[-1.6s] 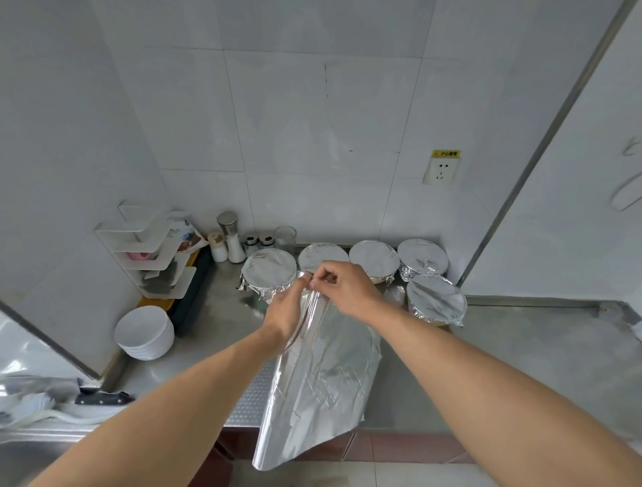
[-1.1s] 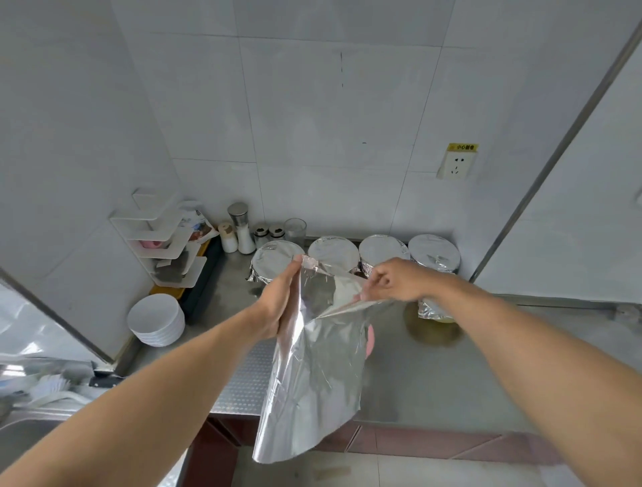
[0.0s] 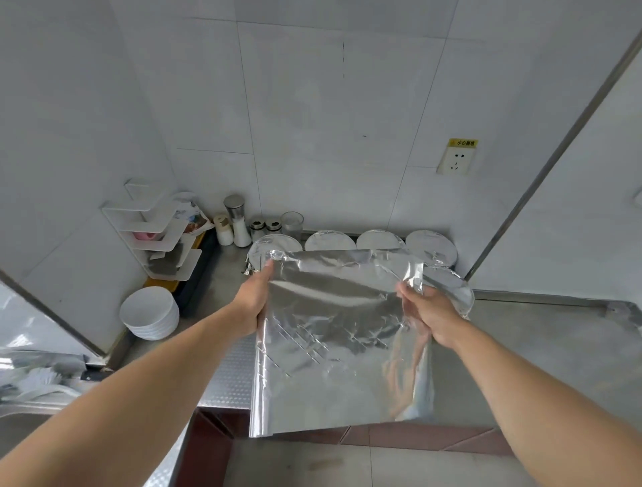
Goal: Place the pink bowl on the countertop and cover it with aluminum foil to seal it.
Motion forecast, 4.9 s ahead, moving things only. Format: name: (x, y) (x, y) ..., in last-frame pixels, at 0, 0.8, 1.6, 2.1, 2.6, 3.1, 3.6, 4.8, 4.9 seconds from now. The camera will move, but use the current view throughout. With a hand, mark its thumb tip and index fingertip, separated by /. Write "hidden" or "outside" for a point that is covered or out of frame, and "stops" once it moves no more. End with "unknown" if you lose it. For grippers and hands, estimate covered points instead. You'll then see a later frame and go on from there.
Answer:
aluminum foil roll: (263, 349) (273, 342) (276, 345) (275, 343) (266, 329) (247, 331) (228, 348) (233, 356) (233, 356)
aluminum foil sheet: (343, 341) (350, 327) (351, 324) (350, 317) (360, 317) (373, 315) (383, 305) (353, 330) (353, 322)
left hand: (275, 257)/(281, 282) (263, 254)/(279, 281) (260, 259)/(275, 279) (246, 266)/(264, 287) (222, 276)/(247, 290) (204, 277)/(228, 293) (213, 273)/(228, 302) (269, 291)/(259, 298) (283, 281)/(279, 295)
right hand: (400, 282)/(397, 296) (393, 272)/(407, 295) (389, 271)/(405, 289) (396, 270)/(401, 286) (404, 272)/(410, 284) (421, 268)/(423, 281) (430, 255)/(432, 272) (400, 300)/(399, 317) (399, 293)/(398, 310)

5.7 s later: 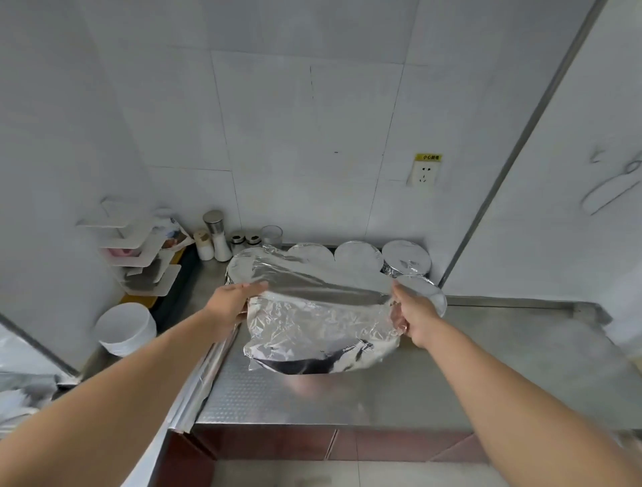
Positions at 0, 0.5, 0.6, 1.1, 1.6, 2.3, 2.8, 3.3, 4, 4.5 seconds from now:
aluminum foil sheet: (319, 313) (320, 313) (319, 316) (316, 333) (313, 377) (312, 359) (315, 348) (326, 337) (324, 300) (320, 291)
left hand: (269, 288)/(269, 288) (260, 292)/(249, 283) (259, 290)/(251, 281) (263, 299)/(254, 304) (270, 350)/(261, 360) (268, 344)/(262, 352) (249, 308)/(263, 337) (260, 309)/(278, 366) (253, 298)/(258, 280) (254, 285)/(254, 281)
right hand: (393, 280)/(391, 302) (376, 312)/(377, 291) (378, 321)/(377, 296) (374, 297)/(376, 304) (366, 324)/(369, 341) (355, 337)/(362, 346) (367, 316)/(366, 317) (382, 312)/(380, 300) (380, 309)/(378, 282) (386, 264)/(384, 272)

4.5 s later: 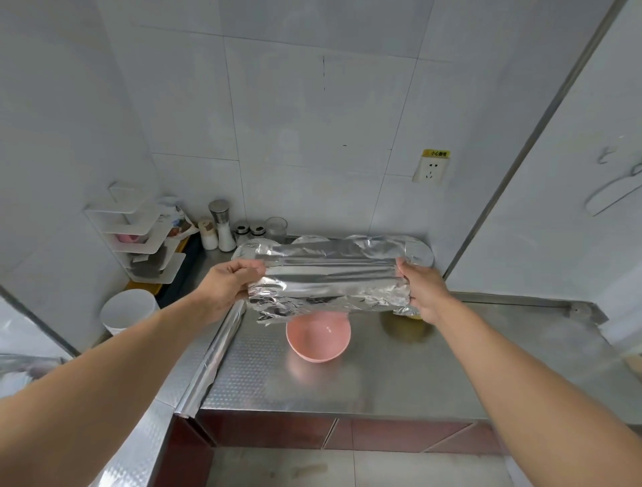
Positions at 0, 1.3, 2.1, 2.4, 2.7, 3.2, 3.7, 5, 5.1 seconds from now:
aluminum foil sheet: (329, 281) (327, 282) (323, 326) (324, 318) (331, 311) (327, 326) (324, 321) (339, 331) (337, 333)
left hand: (264, 274)/(264, 270) (264, 268)/(257, 273) (321, 281)/(320, 289) (300, 269)/(297, 281) (279, 263)/(279, 255) (278, 264)/(282, 264) (282, 272)/(276, 277) (305, 276)/(303, 290) (301, 280)/(297, 294)
right hand: (395, 257)/(391, 265) (394, 247)/(392, 255) (367, 252)/(377, 275) (371, 287)/(370, 285) (372, 275)/(384, 252) (372, 281)/(370, 265) (374, 281)/(378, 276) (391, 265)/(389, 282) (384, 277)/(378, 292)

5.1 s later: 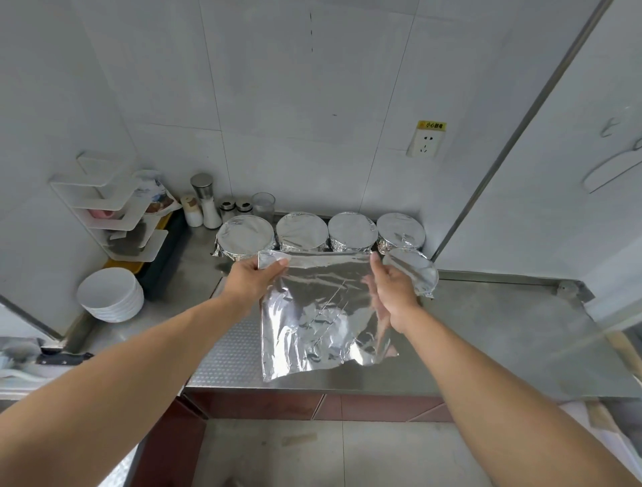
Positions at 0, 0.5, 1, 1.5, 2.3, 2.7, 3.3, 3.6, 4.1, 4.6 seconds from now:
aluminum foil sheet: (323, 313) (317, 348) (302, 318) (304, 312) stops
left hand: (285, 260)/(281, 274) (279, 325)/(274, 327) (264, 293)/(264, 293) (272, 290)/(264, 288) (295, 291)/(291, 271) (294, 289)/(290, 270) (294, 300)/(294, 279) (309, 316)/(296, 281) (310, 341)/(305, 289) (315, 344)/(303, 286)
right hand: (371, 256)/(366, 272) (356, 310)/(355, 321) (341, 291)/(344, 307) (340, 289)/(342, 299) (304, 290)/(307, 274) (304, 288)/(305, 271) (301, 304)/(302, 285) (338, 286)/(356, 287) (339, 297)/(340, 308) (302, 282)/(299, 268)

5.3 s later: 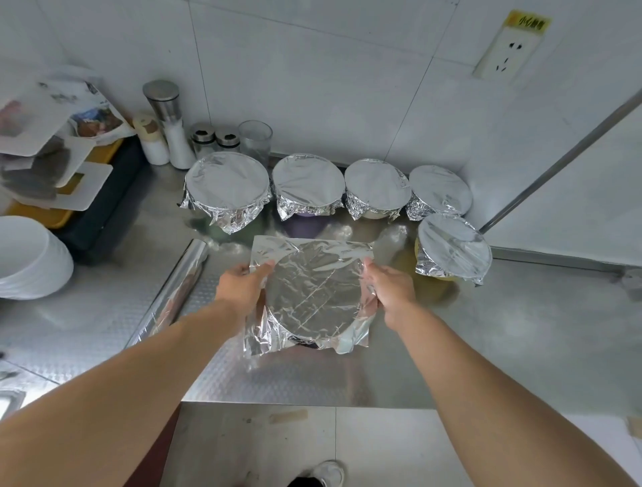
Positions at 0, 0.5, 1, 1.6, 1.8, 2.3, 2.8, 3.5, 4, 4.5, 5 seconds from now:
aluminum foil sheet: (312, 292) (317, 296) (318, 298) (315, 299) (309, 301) (309, 301) (305, 299) (311, 298) (318, 327) (320, 325) (322, 316)
left hand: (271, 258)/(260, 267) (278, 262)/(253, 263) (297, 265)/(297, 241) (321, 309)/(299, 250) (318, 342)/(298, 252) (319, 349)/(300, 254) (317, 345)/(298, 254) (319, 347)/(297, 255) (332, 357)/(324, 269) (335, 360)/(322, 270) (346, 353)/(323, 269)
right hand: (363, 258)/(362, 270) (373, 266)/(368, 278) (330, 259)/(325, 234) (314, 284)/(324, 250) (310, 288)/(324, 251) (308, 275)/(321, 244) (317, 271)/(323, 246) (334, 262)/(334, 249) (325, 268)/(319, 278) (345, 270)/(344, 293) (343, 262)/(346, 289)

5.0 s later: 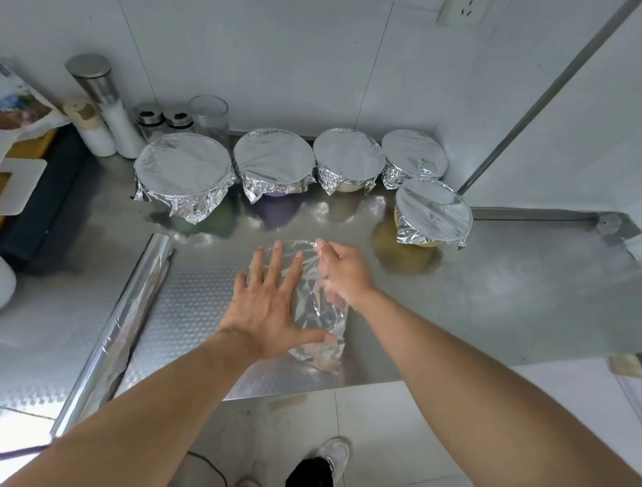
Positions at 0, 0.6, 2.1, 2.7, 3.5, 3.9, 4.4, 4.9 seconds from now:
aluminum foil sheet: (303, 299) (303, 289) (292, 298) (284, 292) (283, 292) (287, 296) (275, 295) (275, 294)
pink bowl: (299, 293) (303, 290) (289, 296) (282, 292) (280, 289) (284, 293) (273, 295) (273, 296)
left hand: (331, 334)/(298, 250) (337, 317)/(268, 251) (310, 344)/(294, 248) (319, 342)/(291, 258) (315, 335)/(287, 244) (309, 342)/(295, 251) (313, 340)/(288, 250) (315, 338)/(290, 250)
right hand: (319, 239)/(325, 268) (323, 239)/(324, 266) (301, 241)/(305, 266) (310, 249)/(299, 252) (313, 245)/(307, 269) (298, 242)/(300, 269) (323, 264)/(308, 267) (322, 259)/(303, 269)

